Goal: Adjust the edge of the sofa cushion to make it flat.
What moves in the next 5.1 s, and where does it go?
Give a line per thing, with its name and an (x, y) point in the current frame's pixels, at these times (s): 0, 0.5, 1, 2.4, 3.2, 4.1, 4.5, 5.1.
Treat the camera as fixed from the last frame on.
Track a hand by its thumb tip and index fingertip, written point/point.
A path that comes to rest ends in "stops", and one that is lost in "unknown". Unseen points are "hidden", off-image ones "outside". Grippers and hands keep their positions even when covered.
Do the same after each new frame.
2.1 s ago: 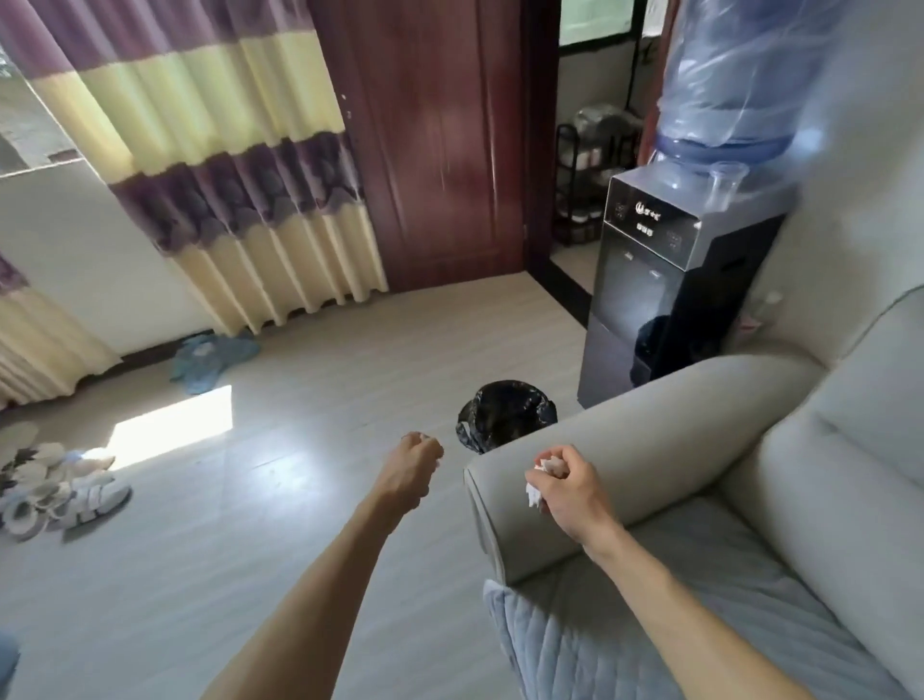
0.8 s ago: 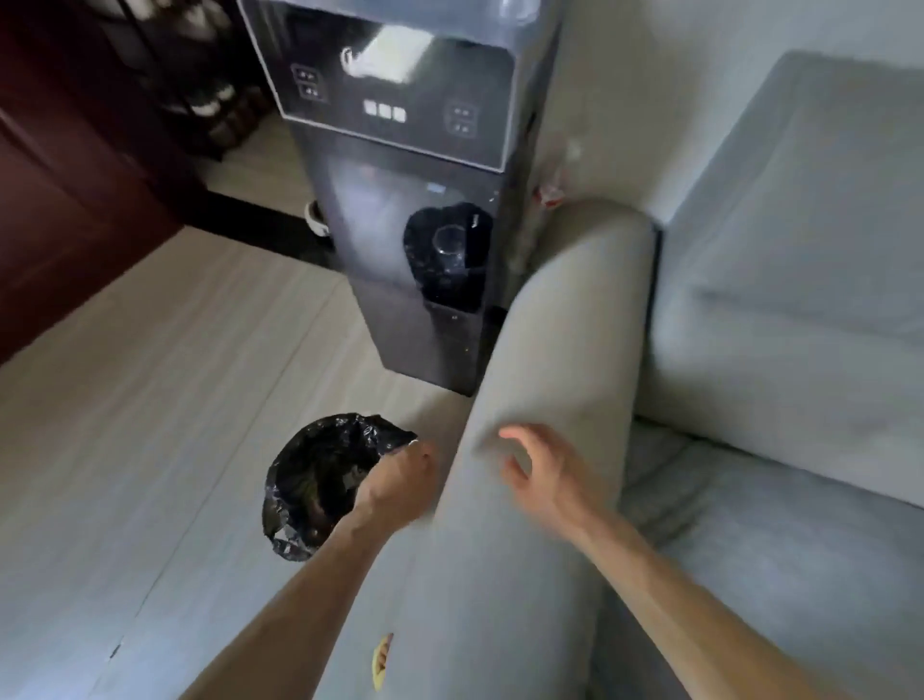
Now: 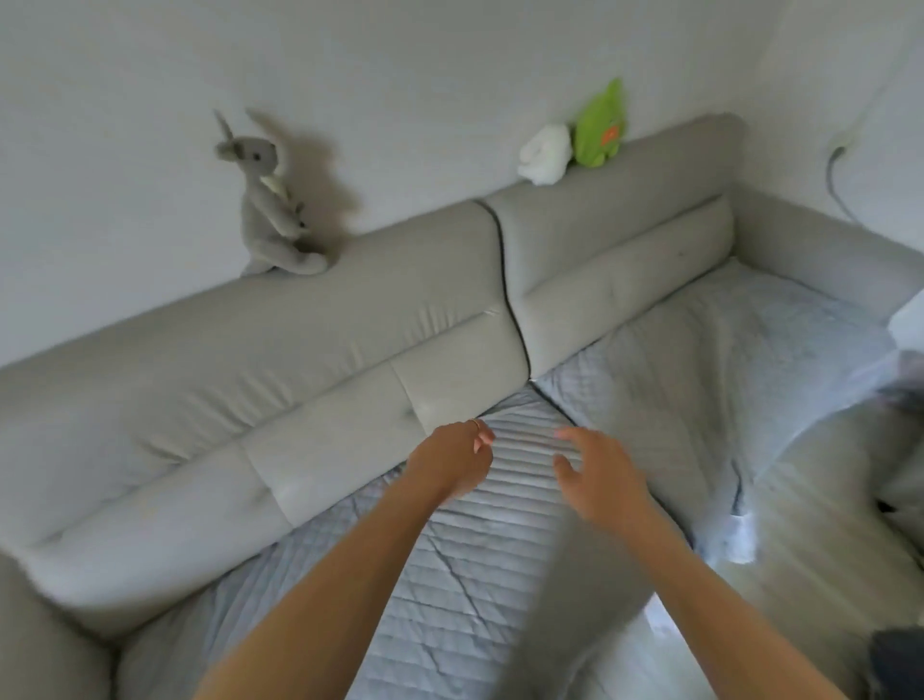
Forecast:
gray diamond-quilted sofa seat cover: (715, 375) (715, 375) (715, 375) (728, 358) (714, 384) (733, 379) (753, 361) (754, 338)
left hand: (482, 442)/(497, 437) (662, 307)/(665, 309) (750, 291)/(748, 294) (778, 434)/(770, 447) (786, 475)/(793, 482) (850, 369)/(835, 347) (857, 365)/(857, 356) (859, 308)/(844, 303)
right hand: (557, 455)/(556, 433) (735, 313)/(724, 310) (833, 282)/(820, 284) (800, 383)/(820, 393) (825, 423)/(819, 423) (865, 342)/(857, 355) (895, 327)/(899, 343) (896, 319)/(896, 330)

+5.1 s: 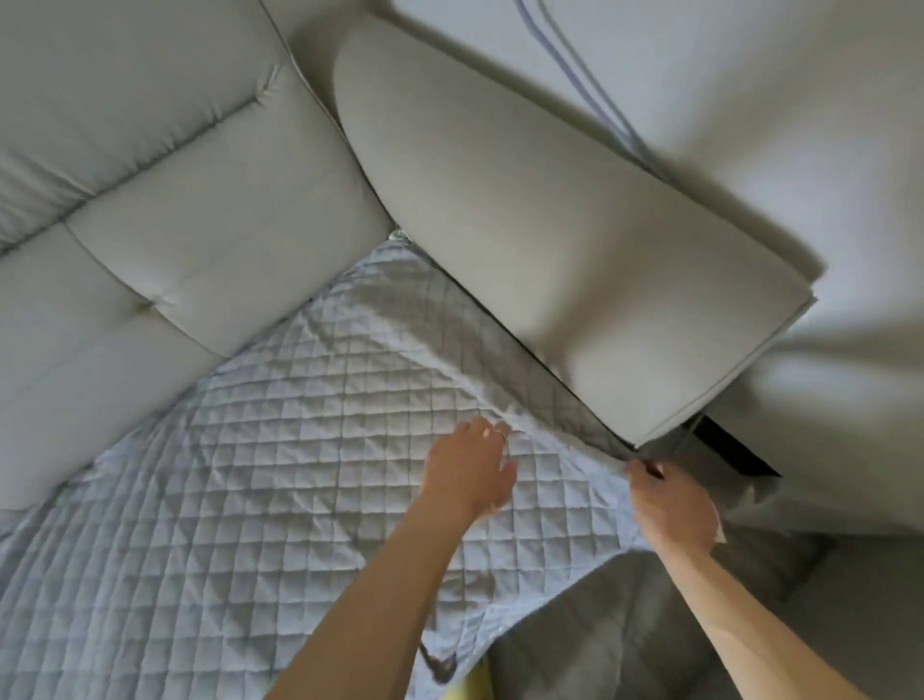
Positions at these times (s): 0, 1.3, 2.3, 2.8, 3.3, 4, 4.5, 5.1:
gray diamond-quilted sofa seat cover: (245, 548) (319, 442) (306, 447) (304, 457) (328, 455) (320, 452) (318, 453) (310, 464)
left hand: (513, 451)/(506, 416) (518, 370)/(507, 346) (556, 432)/(569, 388) (547, 427)/(572, 381) (585, 453)/(611, 416) (593, 462)/(616, 428) (606, 468)/(613, 430) (547, 450)/(552, 409)
right hand: (639, 459)/(644, 480) (621, 455)/(636, 468) (556, 443)/(588, 399) (573, 465)/(578, 402) (619, 454)/(626, 452) (625, 455)/(627, 445) (656, 452)/(650, 460) (641, 460)/(647, 475)

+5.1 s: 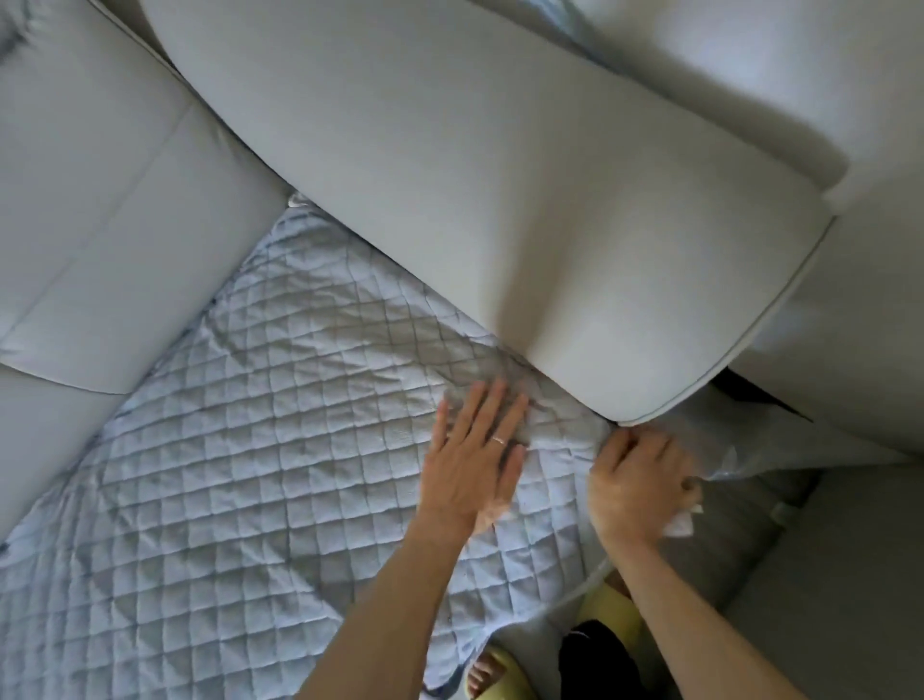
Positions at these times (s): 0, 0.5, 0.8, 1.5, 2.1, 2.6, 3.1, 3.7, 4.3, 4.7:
gray diamond-quilted sofa seat cover: (231, 541) (177, 513) (177, 480) (208, 453) (146, 457) (166, 475) (155, 484) (128, 574) (59, 645) (0, 679)
left hand: (520, 447)/(518, 396) (413, 318)/(407, 275) (415, 300)/(414, 268) (376, 264)/(369, 238) (256, 264)/(231, 246) (261, 268)/(241, 255) (255, 268)/(234, 247) (19, 561)/outside outside outside
right hand: (629, 437)/(638, 449) (417, 343)/(437, 303) (416, 347)/(438, 302) (405, 341)/(413, 285) (289, 227)/(288, 194) (271, 236)/(289, 185) (285, 232)/(291, 186) (66, 512)/(66, 471) outside/(10, 523) outside

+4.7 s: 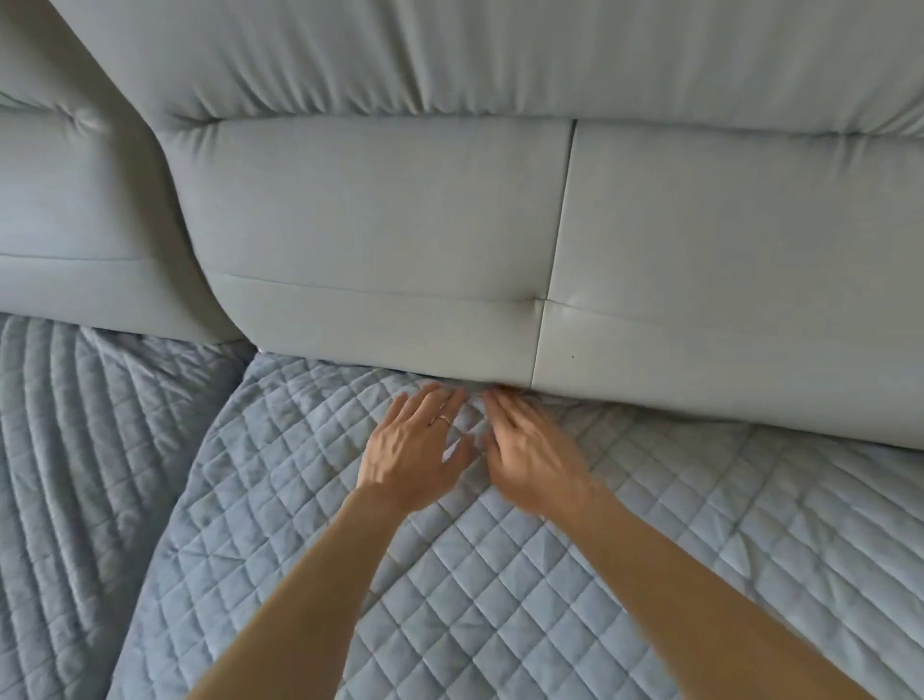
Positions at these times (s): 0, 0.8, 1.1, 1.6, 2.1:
gray diamond-quilted sofa seat cover: (606, 577) (507, 563) (452, 537) (448, 596) (395, 646)
left hand: (471, 433)/(459, 390) (308, 412)/(306, 373) (297, 395)/(299, 357) (275, 427)/(276, 387) (174, 636)/(153, 584)
right hand: (483, 427)/(486, 386) (392, 432)/(405, 388) (347, 402)/(378, 368) (320, 447)/(360, 397) (186, 642)/(209, 553)

